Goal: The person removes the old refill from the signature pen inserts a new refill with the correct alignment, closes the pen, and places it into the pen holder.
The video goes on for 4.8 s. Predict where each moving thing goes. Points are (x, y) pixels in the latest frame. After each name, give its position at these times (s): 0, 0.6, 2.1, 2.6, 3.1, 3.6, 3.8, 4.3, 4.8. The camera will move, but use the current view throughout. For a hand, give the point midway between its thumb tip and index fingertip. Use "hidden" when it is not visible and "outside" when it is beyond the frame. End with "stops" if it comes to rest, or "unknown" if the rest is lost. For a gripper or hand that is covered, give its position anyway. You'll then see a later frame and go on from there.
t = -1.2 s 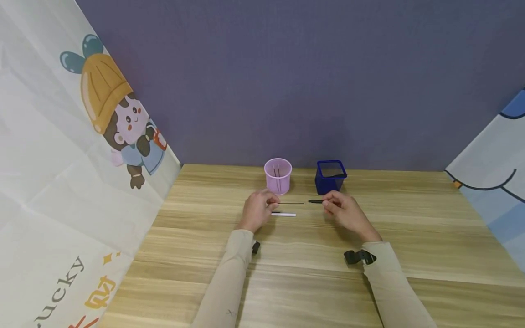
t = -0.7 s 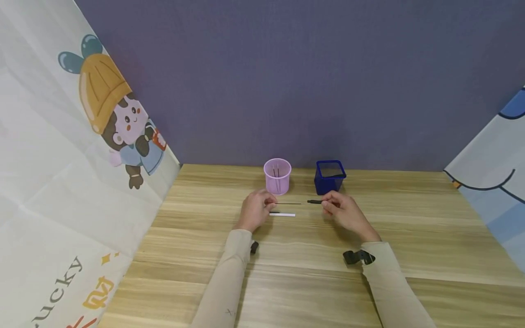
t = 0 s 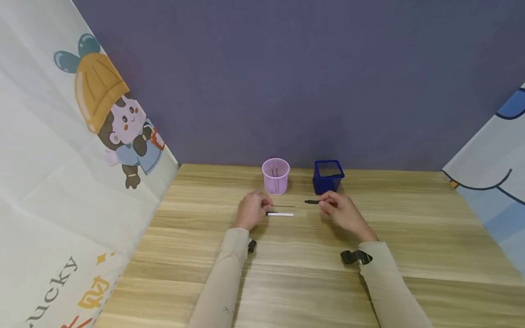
left hand: (273, 208) (273, 209) (268, 181) (272, 170) (273, 170) (276, 170) (276, 171) (268, 165) (260, 165)

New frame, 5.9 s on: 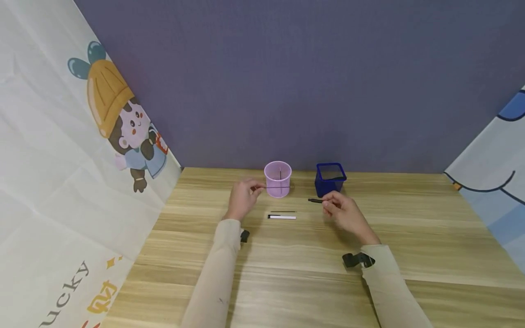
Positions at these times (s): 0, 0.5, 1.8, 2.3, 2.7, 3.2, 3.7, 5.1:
thin black pen refill: (277, 188) (281, 194) (295, 186) (302, 186) (301, 186) (299, 199) (297, 210) (294, 217)
black pen grip section: (316, 200) (317, 196) (320, 185) (323, 185) (323, 186) (318, 199) (312, 212) (306, 218)
left hand: (266, 189) (271, 196) (285, 188) (291, 188) (291, 188) (290, 199) (288, 210) (291, 217)
right hand: (326, 203) (327, 199) (329, 188) (333, 187) (332, 187) (328, 201) (323, 216) (316, 222)

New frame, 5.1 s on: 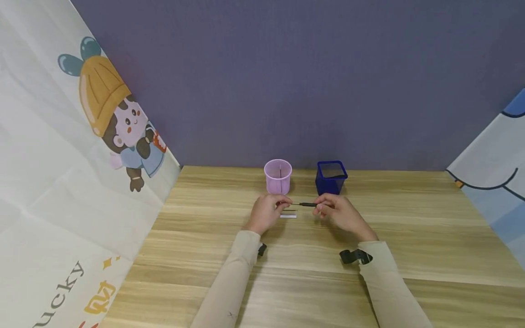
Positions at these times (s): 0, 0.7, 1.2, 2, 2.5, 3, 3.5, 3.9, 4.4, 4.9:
white pen barrel with black clip: (286, 216) (286, 216) (285, 217) (285, 218) (283, 210) (278, 205) (278, 204) (280, 204) (283, 204) (285, 206)
left hand: (293, 204) (281, 210) (279, 216) (280, 219) (279, 212) (273, 207) (273, 205) (275, 206) (277, 206) (281, 207)

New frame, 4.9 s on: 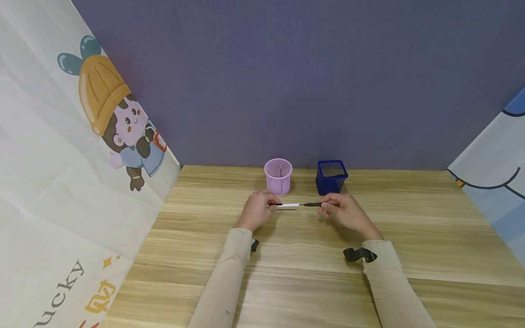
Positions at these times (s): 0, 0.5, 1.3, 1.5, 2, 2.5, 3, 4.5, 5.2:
black pen grip section: (313, 204) (311, 205) (311, 205) (313, 205) (313, 204) (319, 195) (320, 196) (318, 193) (319, 191)
white pen barrel with black clip: (285, 205) (287, 205) (288, 206) (291, 206) (291, 205) (297, 197) stops
left hand: (281, 207) (282, 207) (284, 208) (286, 208) (287, 207) (294, 199) (294, 198) (291, 198) (294, 195)
right hand: (323, 206) (322, 206) (321, 207) (322, 207) (323, 206) (330, 197) (331, 199) (330, 196) (332, 192)

